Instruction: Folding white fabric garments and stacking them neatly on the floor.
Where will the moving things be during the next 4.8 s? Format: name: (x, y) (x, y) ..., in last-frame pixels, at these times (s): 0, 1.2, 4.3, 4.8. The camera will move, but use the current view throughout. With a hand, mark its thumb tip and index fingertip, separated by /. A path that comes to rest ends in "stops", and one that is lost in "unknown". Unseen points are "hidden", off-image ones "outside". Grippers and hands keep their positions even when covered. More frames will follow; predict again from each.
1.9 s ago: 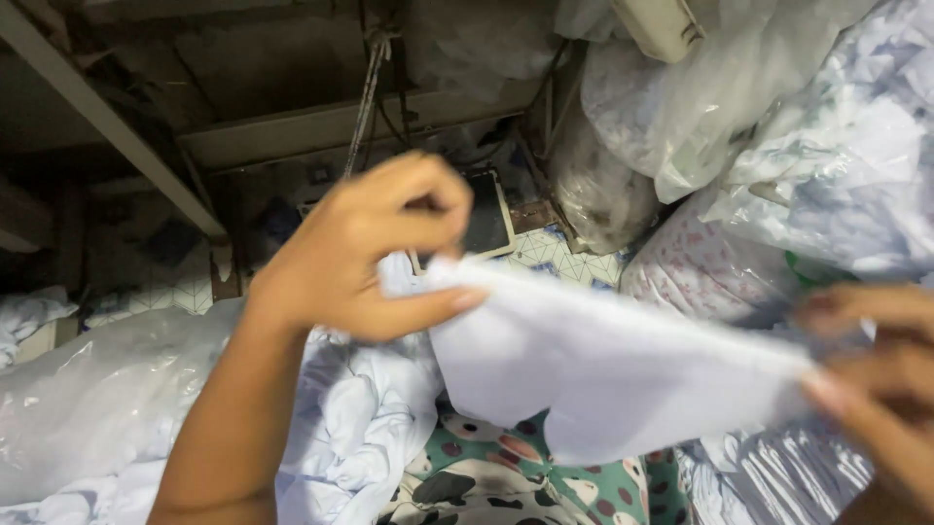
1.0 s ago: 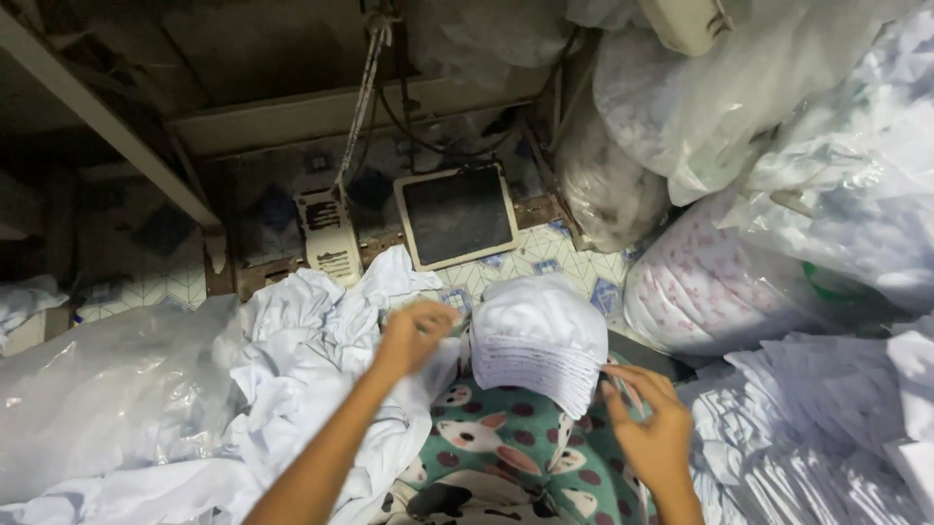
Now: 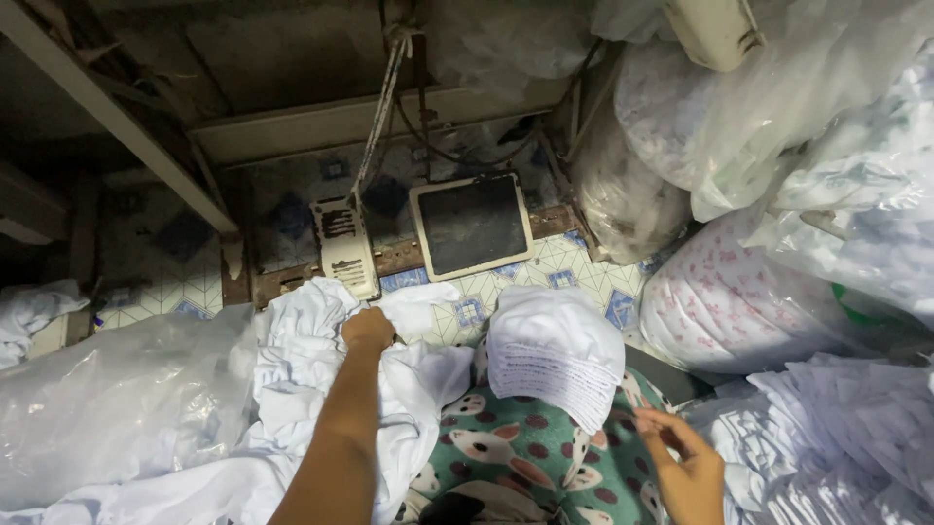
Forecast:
small white shorts: (401, 314) (432, 487) (882, 459) (613, 232)
left hand: (382, 323)/(375, 325) (427, 443)/(444, 393) (757, 195)/(801, 164) (563, 241)/(552, 229)
right hand: (643, 430)/(639, 418) (463, 448)/(456, 402) unknown

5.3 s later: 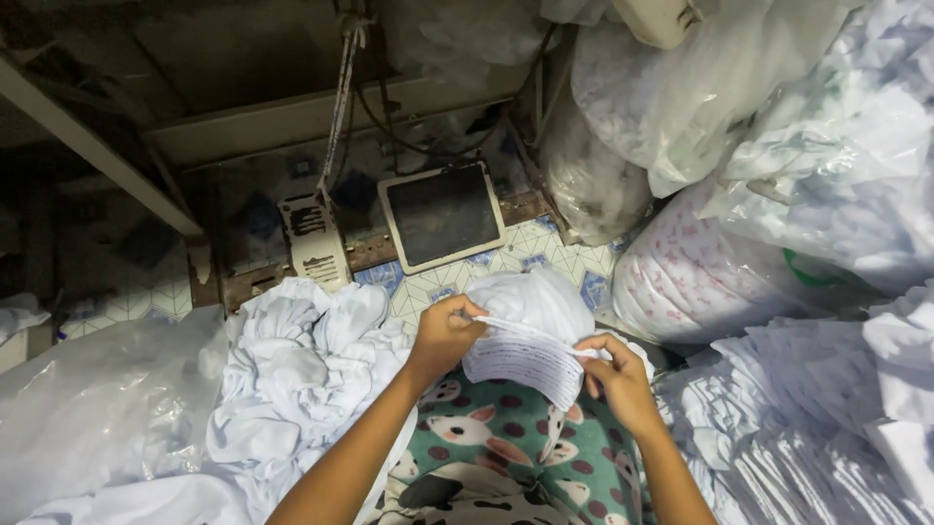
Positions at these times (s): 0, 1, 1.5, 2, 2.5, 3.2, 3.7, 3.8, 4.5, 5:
small white shorts: (636, 354) (738, 441) (513, 437) (563, 415) (644, 273) (530, 304) (517, 301) (517, 301) hidden hidden
small white shorts: hidden hidden hidden hidden hidden hidden (409, 363) (405, 371) (426, 452) (434, 464)
left hand: (485, 322)/(488, 314) (558, 408)/(564, 353) (510, 379)/(553, 356) (393, 421)/(459, 360) (586, 172)/(578, 140) (479, 336)/(492, 324) (402, 354)/(389, 358) (408, 351)/(416, 342) (469, 399)/(495, 364) (342, 472)/(316, 451)
right hand: (585, 363)/(577, 348) (826, 485)/(846, 412) (580, 431)/(580, 336) (686, 488)/(720, 463) (824, 180)/(858, 186) (592, 360)/(585, 344) (625, 350)/(619, 334) (575, 357)/(572, 321) (517, 493)/(502, 350) (518, 389)/(471, 416)

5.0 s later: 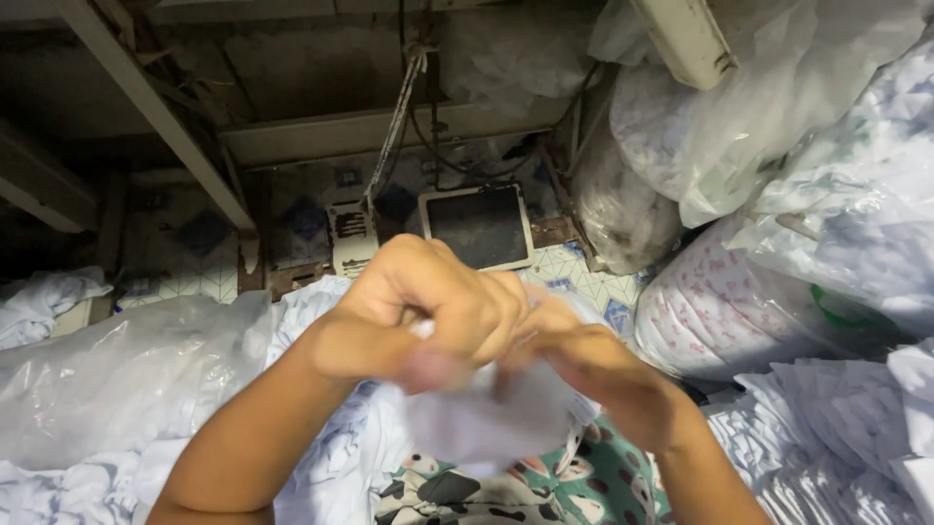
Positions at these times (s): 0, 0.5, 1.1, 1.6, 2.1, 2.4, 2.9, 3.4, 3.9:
small white shorts: (489, 408) (425, 380) (597, 400) (632, 254) (556, 289) (550, 307) (547, 307) (547, 307) hidden
small white shorts: hidden hidden hidden hidden hidden hidden hidden (370, 362) (491, 379)
left hand: (442, 373)/(411, 369) (519, 299)/(504, 313) (464, 379)/(454, 368) (559, 147)/(542, 131) (520, 311)/(521, 303) (516, 311)/(525, 310) (540, 358)/(550, 340) (375, 350)/(368, 360) (522, 338)/(500, 334)
right hand: (558, 360)/(511, 389) (473, 404)/(453, 374) (737, 447)/(750, 441) (801, 203)/(817, 201) (621, 344)/(617, 336) (599, 343)/(587, 329) (552, 359)/(561, 361) (553, 350)/(562, 349) (509, 364)/(522, 326)

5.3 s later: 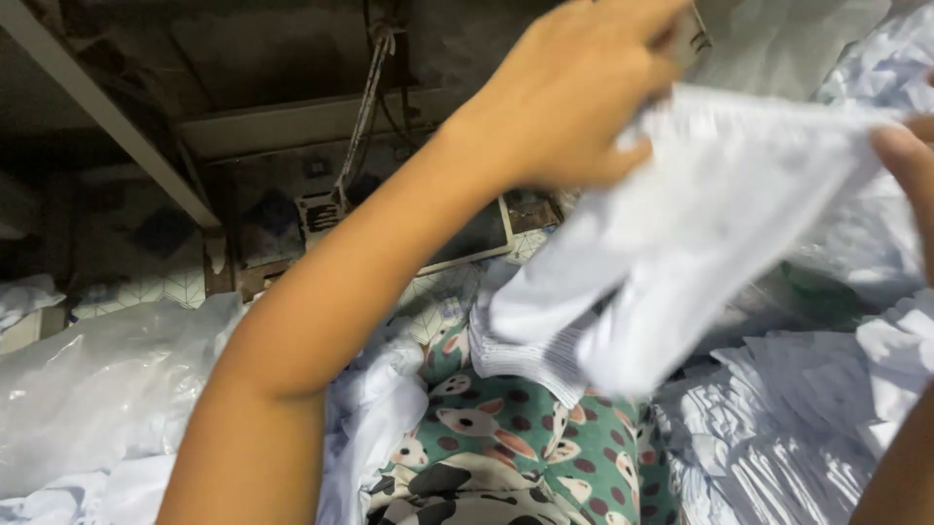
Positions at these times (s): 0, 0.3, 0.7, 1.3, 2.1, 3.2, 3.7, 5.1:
small white shorts: (700, 219) (639, 181) (531, 304) (529, 294) (529, 294) (529, 294) hidden hidden
small white shorts: hidden hidden hidden (356, 318) (523, 420) (610, 204) (532, 293) hidden
left hand: (639, 137)/(639, 103) (570, 157)/(579, 139) (489, 320)/(495, 313) (348, 338)/(345, 331) (515, 414)/(529, 377) (536, 204)/(546, 186) (488, 312)/(499, 305) (710, 362)/(751, 324)
right hand: (891, 138)/(879, 149) (729, 203)/(734, 184) (587, 348)/(580, 333) (618, 316)/(611, 310) (555, 396)/(553, 395) (678, 241)/(690, 225) (591, 335)/(579, 322) (801, 437)/(846, 384)

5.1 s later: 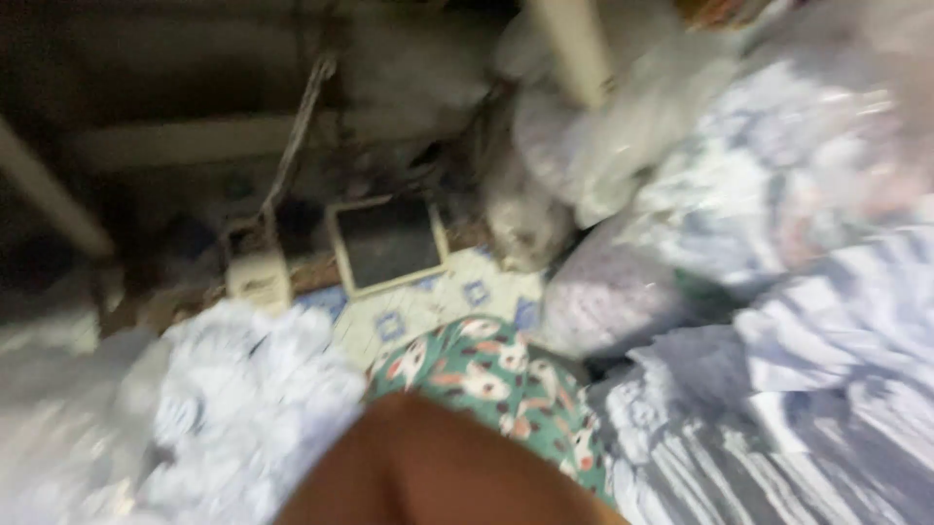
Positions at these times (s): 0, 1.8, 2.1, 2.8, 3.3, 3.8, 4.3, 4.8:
small white shorts: hidden hidden (323, 467) (395, 345) (536, 406) (585, 438) (574, 423) (586, 276)
left hand: (640, 381)/(669, 347) (332, 432)/(316, 394) (288, 477)/(293, 478) (262, 289)/(281, 306) (502, 418)/(512, 363) (559, 450)/(571, 425) (431, 358)/(410, 353) (491, 241)/(513, 228)

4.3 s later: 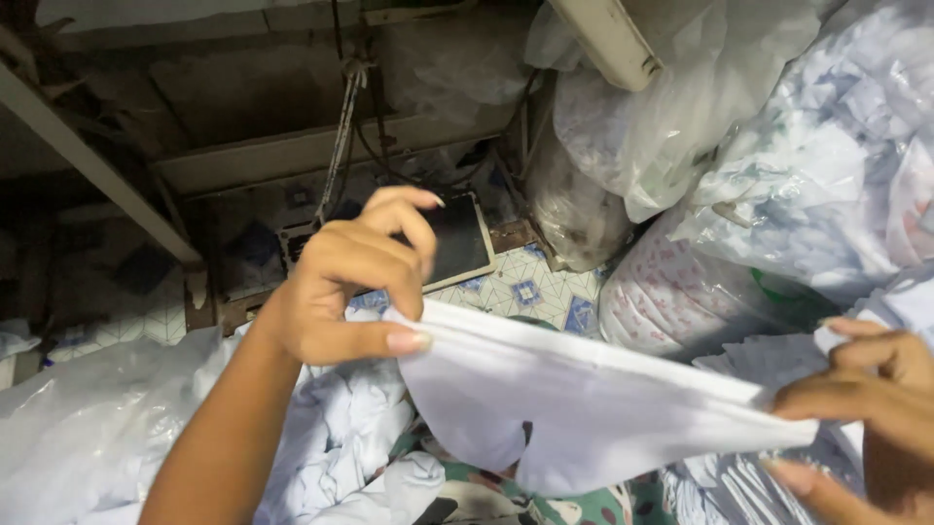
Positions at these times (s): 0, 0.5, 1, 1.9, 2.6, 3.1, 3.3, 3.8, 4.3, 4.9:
small white shorts: (569, 401) (591, 238) (504, 353) (504, 353) (504, 353) (504, 353) (504, 353) (504, 353) hidden hidden
small white shorts: hidden hidden hidden (255, 427) (460, 469) (608, 428) (657, 447) (578, 255) (503, 341) (503, 341)
left hand: (425, 335)/(403, 330) (500, 208)/(521, 192) (379, 351)/(382, 331) (272, 444)/(246, 408) (416, 493)/(419, 467) (497, 382)/(471, 368) (487, 463)/(466, 421) (496, 254)/(518, 217) (434, 415)/(436, 375) (369, 447)/(389, 380)
right hand: (761, 463)/(775, 410) (681, 240)/(682, 218) (556, 469)/(552, 444) (390, 448)/(392, 374) (482, 504)/(477, 463) (800, 406)/(833, 410) (856, 430)/(829, 387) (715, 288)/(720, 277) (565, 438)/(563, 414) (483, 417)/(505, 328)

